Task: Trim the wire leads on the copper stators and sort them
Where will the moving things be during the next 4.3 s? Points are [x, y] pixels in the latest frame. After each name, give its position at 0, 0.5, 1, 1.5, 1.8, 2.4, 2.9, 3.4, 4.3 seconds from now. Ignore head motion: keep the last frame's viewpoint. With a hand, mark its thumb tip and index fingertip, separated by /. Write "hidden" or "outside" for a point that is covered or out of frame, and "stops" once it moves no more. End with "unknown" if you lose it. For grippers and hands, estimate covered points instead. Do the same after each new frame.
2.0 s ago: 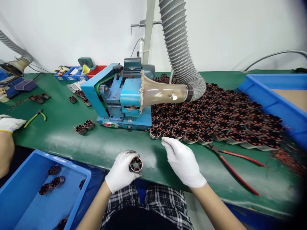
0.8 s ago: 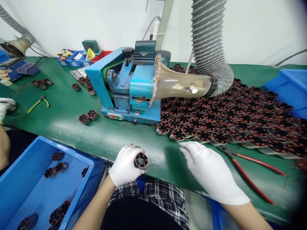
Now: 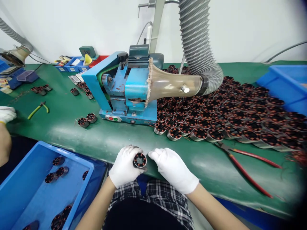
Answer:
copper-wound stator: [139, 160] [141, 160] [145, 160] [146, 160] [139, 158] [145, 170] [146, 170] [142, 170] [131, 154]
left hand: [144, 170]/[144, 154] [153, 174]/[146, 143] [148, 160]/[150, 157] [148, 160]/[150, 159] [143, 168]/[143, 148] [143, 170]/[147, 157] [150, 183]/[149, 157] [146, 178]/[146, 158] [136, 162]/[135, 147]
right hand: [159, 157]/[154, 161] [156, 162]/[150, 152] [151, 156]/[153, 166] [154, 161]/[149, 160] [153, 155]/[147, 154] [158, 162]/[168, 177] [159, 164]/[158, 162] [156, 163]/[163, 177] [180, 149]/[171, 150]

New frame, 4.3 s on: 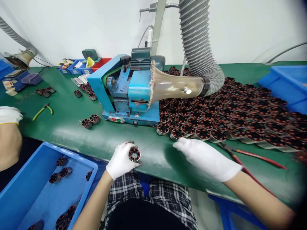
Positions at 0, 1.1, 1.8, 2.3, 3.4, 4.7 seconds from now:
copper-wound stator: [134, 155] [143, 156] [143, 158] [143, 159] [151, 166] [148, 169]
left hand: [140, 162]/[138, 147] [149, 166]/[141, 142] [148, 168]/[147, 153] [147, 167]/[143, 157] [147, 184]/[154, 171] [147, 172]/[155, 163]
right hand: [183, 149]/[174, 151] [165, 146]/[162, 140] [150, 149]/[150, 145] [152, 154]/[151, 159] [161, 164]/[166, 176] [166, 162]/[164, 171]

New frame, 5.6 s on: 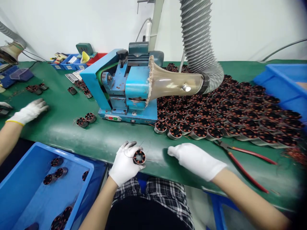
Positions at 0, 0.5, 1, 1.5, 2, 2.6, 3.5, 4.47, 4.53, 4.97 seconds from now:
copper-wound stator: [139, 157] [140, 157] [139, 160] [139, 160] [151, 175] [154, 183] [140, 161] stops
left hand: [143, 166]/[142, 151] [146, 166]/[144, 151] [144, 169]/[143, 153] [146, 171]/[144, 153] [144, 175]/[152, 163] [149, 187]/[158, 177] [142, 164]/[143, 154] [152, 175]/[149, 139] [147, 167]/[147, 140] [143, 164]/[149, 148]
right hand: [175, 153]/[171, 158] [150, 155]/[147, 155] [160, 148]/[156, 151] [151, 159]/[148, 165] [162, 164]/[170, 177] [164, 172]/[174, 184] [149, 159]/[153, 168] [148, 162]/[143, 151] [148, 160]/[144, 153] [194, 144]/[188, 148]

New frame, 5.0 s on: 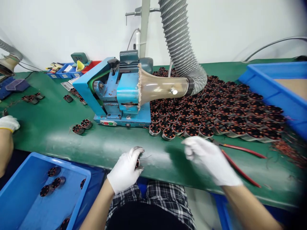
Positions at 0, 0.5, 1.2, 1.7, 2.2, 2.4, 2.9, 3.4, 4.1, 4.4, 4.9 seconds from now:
copper-wound stator: [137, 163] [142, 164] [150, 166] [150, 166] [151, 166] [145, 159] [136, 157] hidden hidden hidden [124, 157]
red-handled cutting pliers: [230, 153] [206, 166] [166, 187] [166, 188] [170, 188] [168, 186] [167, 187] [161, 190] [159, 186] [160, 185] [181, 168]
left hand: [139, 168]/[144, 151] [141, 165]/[147, 156] [150, 168]/[149, 167] [153, 168]/[151, 167] [153, 170]/[152, 169] [148, 162]/[147, 154] [133, 175]/[142, 162] [144, 163]/[145, 165] [144, 165]/[147, 164] [145, 165]/[147, 165] [125, 155]/[123, 147]

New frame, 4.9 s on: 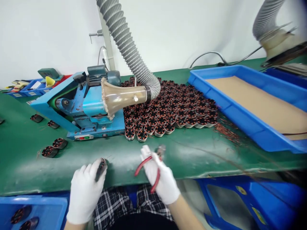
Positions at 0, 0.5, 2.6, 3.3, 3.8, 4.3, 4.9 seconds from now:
copper-wound stator: [101, 169] [147, 155] [179, 127] stops
red-handled cutting pliers: [152, 165] [197, 146] [210, 139] stops
copper-wound stator: [59, 144] [59, 144] [59, 144] [59, 144] [59, 144] [63, 141] [92, 153]
left hand: [103, 166]/[101, 159] [146, 168]/[146, 155] [161, 211]/[157, 207] [129, 182]/[128, 165] [101, 156]/[99, 149] [65, 143]/[64, 138] [95, 153]/[93, 151]
right hand: [156, 153]/[152, 150] [197, 144]/[198, 149] [175, 151]/[122, 157] [151, 211]/[126, 175] [127, 153]/[124, 147] [130, 156]/[128, 152] [132, 155]/[129, 149]

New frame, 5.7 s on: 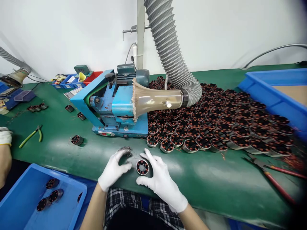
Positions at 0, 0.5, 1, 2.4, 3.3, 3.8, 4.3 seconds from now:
left hand: [129, 161]/[131, 151] [146, 176]/[132, 145] [148, 182]/[134, 146] [147, 182]/[143, 158] [152, 193]/[128, 152] [147, 174]/[152, 159] [151, 172]/[153, 172]
right hand: [139, 178]/[146, 148] [145, 155]/[144, 156] [167, 153]/[166, 146] [156, 169]/[156, 174] [169, 174]/[158, 164] [152, 170]/[151, 176] [172, 160]/[170, 167]

